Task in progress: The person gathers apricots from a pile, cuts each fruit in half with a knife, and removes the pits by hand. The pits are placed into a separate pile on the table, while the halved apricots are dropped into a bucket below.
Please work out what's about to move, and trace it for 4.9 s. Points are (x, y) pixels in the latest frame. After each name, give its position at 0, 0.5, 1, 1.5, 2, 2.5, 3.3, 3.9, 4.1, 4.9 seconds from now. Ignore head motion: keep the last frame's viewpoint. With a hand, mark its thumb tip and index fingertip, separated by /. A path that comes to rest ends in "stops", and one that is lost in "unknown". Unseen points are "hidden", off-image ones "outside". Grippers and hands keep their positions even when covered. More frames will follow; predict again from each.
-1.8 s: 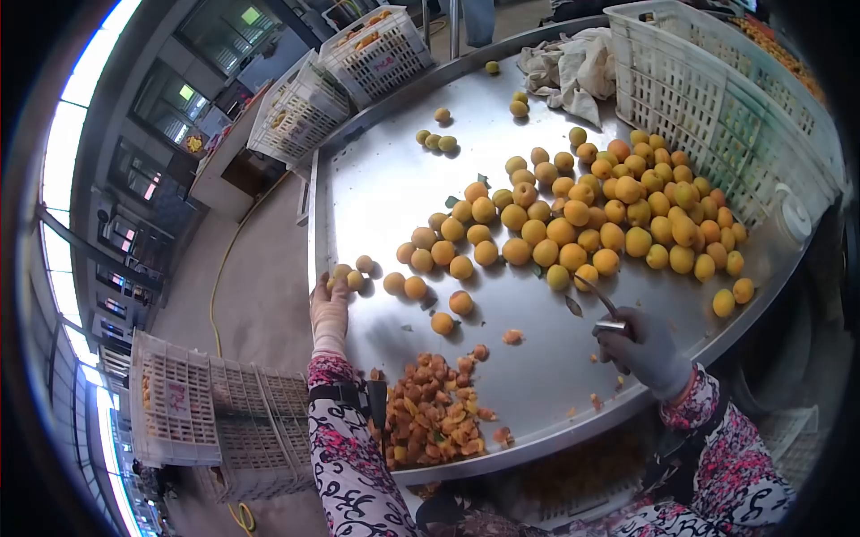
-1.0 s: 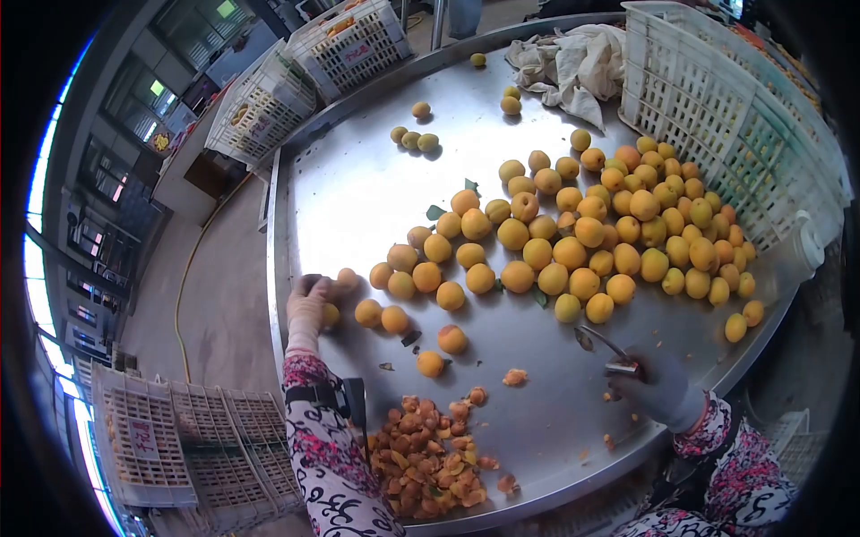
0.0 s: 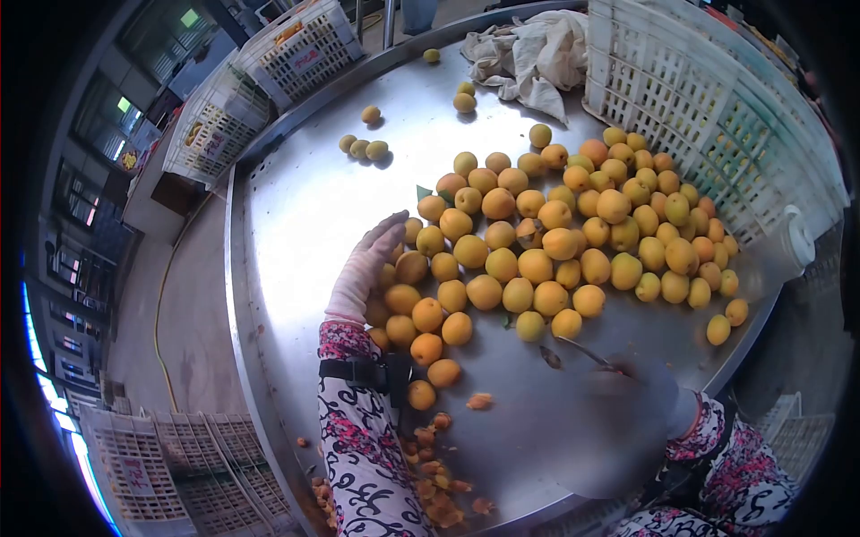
curved knife with red handle: (605, 364) (634, 395) (670, 401) (669, 390) (666, 410) (612, 496) (599, 498) (563, 497) (565, 491) (562, 514)
yellow-green apricot: hidden (361, 331) (361, 331) (356, 322) (503, 428) (562, 527) (564, 512) (539, 525) (533, 514) outside
bunch of apricots: (433, 293) (520, 315) (575, 358) (587, 374) stops
left hand: (400, 228)/(406, 217) (459, 239)/(461, 230) (529, 283)/(489, 268) (369, 315)/(353, 302) (472, 435)/(486, 382) (570, 527)/(558, 507) (582, 517)/(570, 484) (564, 526)/(551, 499) (555, 513)/(533, 488) outside/(514, 498)
right hand: (594, 396)/(588, 386) (628, 425)/(622, 413) (659, 428)/(651, 412) (656, 417)/(648, 403) (654, 439)/(640, 425) (606, 523)/(592, 518) (605, 522)/(588, 499) (559, 520)/(563, 493) (559, 511)/(567, 483) (564, 535)/(571, 510)

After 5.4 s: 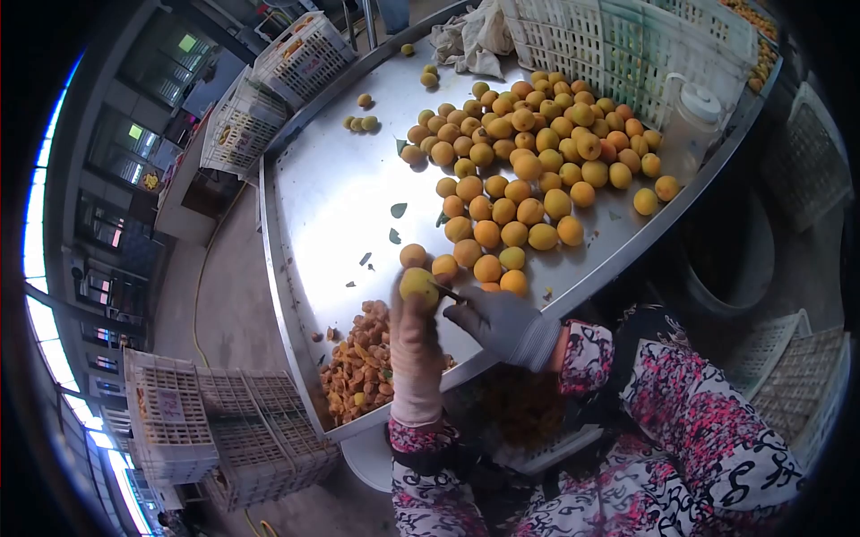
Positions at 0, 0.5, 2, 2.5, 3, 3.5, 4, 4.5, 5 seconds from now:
curved knife with red handle: (454, 297) (457, 293) (454, 305) (452, 310) (462, 276) (476, 266) (442, 271) (451, 267) (467, 257)
yellow-green apricot: (418, 287) (421, 288) (430, 291) (430, 295) (463, 322) (462, 305) (455, 303) (449, 300) (426, 287)
left hand: (406, 292)/(416, 262) (432, 295)/(416, 264) (402, 298)/(427, 278) (402, 298)/(435, 292) (479, 323)/(454, 295) (472, 308)/(446, 282) (444, 294)/(446, 282) (417, 284)/(446, 279) (428, 302)/(420, 265)
right hand: (451, 313)/(456, 301) (454, 309)/(463, 299) (450, 318)/(448, 312) (449, 323)/(446, 316) (447, 292)/(461, 296) (453, 276)/(457, 289) (432, 280)/(447, 283) (435, 287)/(450, 274) (458, 271)/(461, 269)

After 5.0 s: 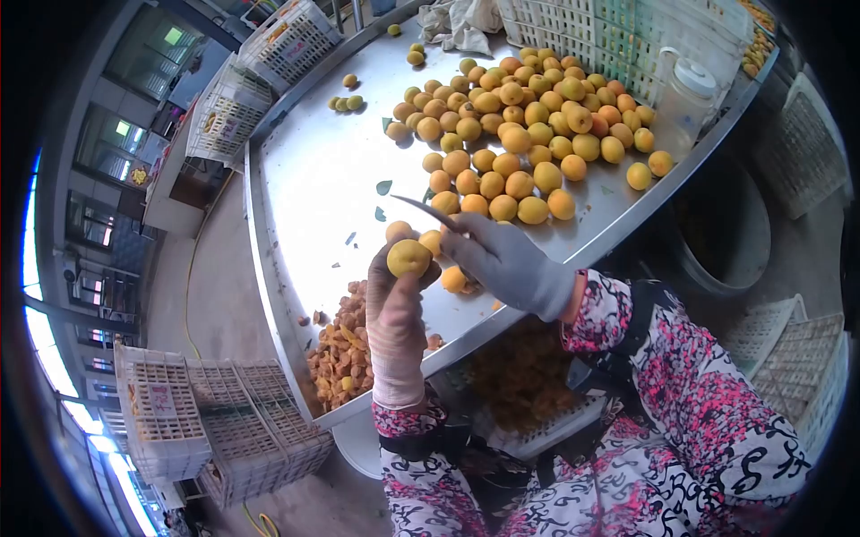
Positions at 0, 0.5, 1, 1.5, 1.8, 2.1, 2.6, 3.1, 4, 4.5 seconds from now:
curved knife with red handle: (451, 226) (449, 267) (441, 284) (441, 287) (459, 278) (455, 246) (451, 249) (443, 241) (497, 181) (503, 191)
yellow-green apricot: (408, 259) (401, 256) (411, 269) (411, 275) (383, 279) (440, 288) (437, 285) (414, 270) (445, 282) (467, 282)
left hand: (411, 274)/(403, 237) (396, 267)/(389, 231) (395, 264)/(411, 260) (395, 276)/(414, 265) (373, 277)/(384, 258) (461, 284)/(441, 256) (449, 287)/(433, 261) (391, 265)/(416, 243) (420, 274)/(449, 250) (447, 267)/(468, 251)
right hand: (442, 240)/(446, 240) (446, 287)/(461, 279) (433, 297)/(449, 289) (438, 301)/(445, 303) (445, 295)/(456, 281) (432, 271)/(444, 266) (431, 267)/(437, 270) (418, 262)/(425, 250) (471, 193)/(477, 224) (461, 190)/(469, 208)

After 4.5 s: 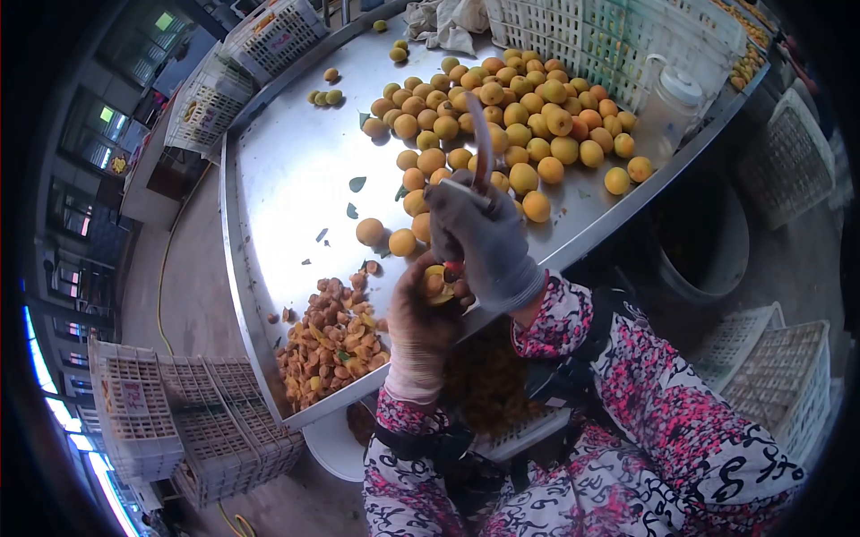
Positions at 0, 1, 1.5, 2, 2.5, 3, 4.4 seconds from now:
curved knife with red handle: (477, 191) (503, 168) (486, 185) (455, 185) (395, 304) (455, 220) (478, 211)
yellow-green apricot: (437, 283) (446, 291) (449, 297) (424, 280) hidden hidden hidden
left hand: (417, 267)/(439, 252) (420, 272)/(443, 267) (433, 271)/(445, 267) (394, 254)/(428, 250) (374, 268)/(407, 251) (415, 270)/(402, 249) (478, 282)/(470, 245)
right hand: (433, 188)/(440, 207) (474, 151)/(481, 201) (434, 207)/(449, 234) (415, 197)/(424, 208) (415, 302)/(401, 272) (445, 230)/(454, 214) (471, 231)/(486, 224)

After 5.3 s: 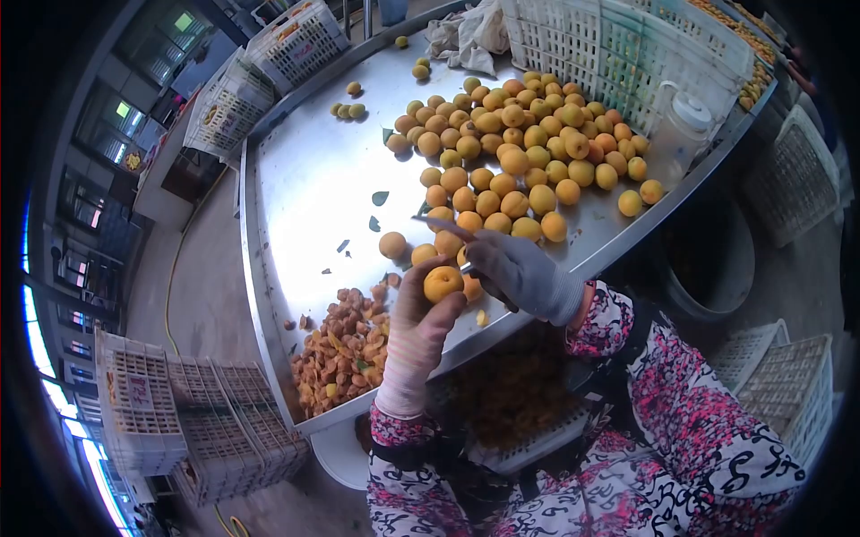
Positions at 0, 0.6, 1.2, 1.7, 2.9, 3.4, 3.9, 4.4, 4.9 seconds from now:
curved knife with red handle: (470, 242) (459, 266) (445, 271) (446, 277) (443, 280) (442, 283) (442, 286) (434, 292) (450, 241)
orange apricot: (443, 285) (440, 297) (402, 280) (397, 279) (409, 271) (404, 272) (407, 274) (412, 281) (445, 298)
left hand: (460, 298)/(442, 257) (448, 302)/(444, 275) (396, 283)/(392, 252) (387, 290)/(400, 254) (405, 274)/(408, 247) (406, 278)/(411, 252) (390, 275)/(398, 252) (383, 271)/(410, 259) (459, 297)/(430, 271)
right hand: (468, 250)/(466, 262) (451, 277)/(458, 277) (439, 285)/(454, 273) (439, 294)/(452, 287) (432, 296)/(428, 277) (431, 302)/(428, 284) (434, 304)/(445, 292) (426, 310)/(421, 283) (437, 250)/(440, 276)

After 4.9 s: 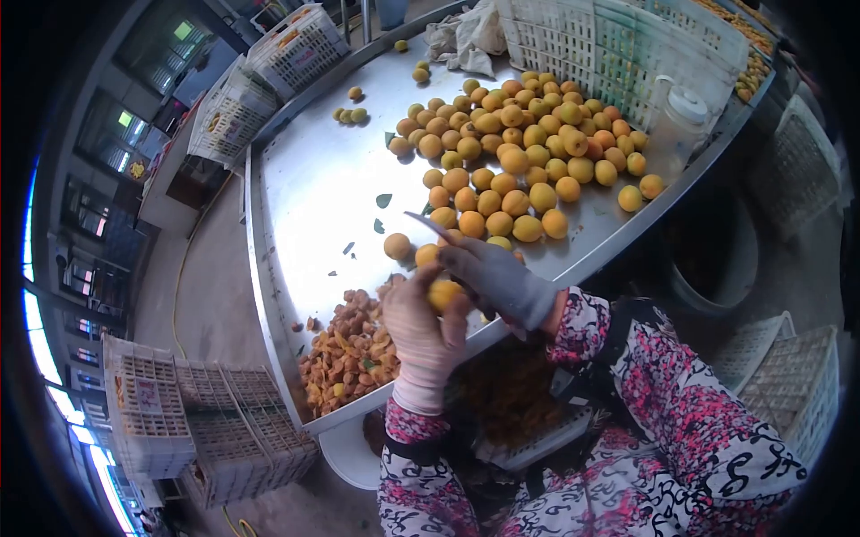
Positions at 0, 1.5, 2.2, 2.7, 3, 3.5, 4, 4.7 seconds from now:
curved knife with red handle: (450, 240) (453, 250) (520, 190) (512, 204) (458, 235) (460, 242) (527, 178) (467, 249)
orange apricot: (446, 295) (430, 293) (477, 293) (478, 297) (463, 299) (442, 281) (482, 304) hidden
left hand: (460, 294)/(431, 270) (400, 276)/(437, 272) (452, 283)/(487, 273) (458, 267)/(485, 273) (427, 266)/(457, 271) (419, 272)/(444, 256) (460, 276)/(488, 278) (470, 277)/(484, 279)
right hand: (437, 249)/(442, 274) (439, 276)/(434, 267) (483, 178)/(491, 207) (464, 199)/(459, 211) (439, 255)/(443, 247) (438, 260)/(440, 270) (497, 174)/(501, 212) (424, 262)/(423, 258)

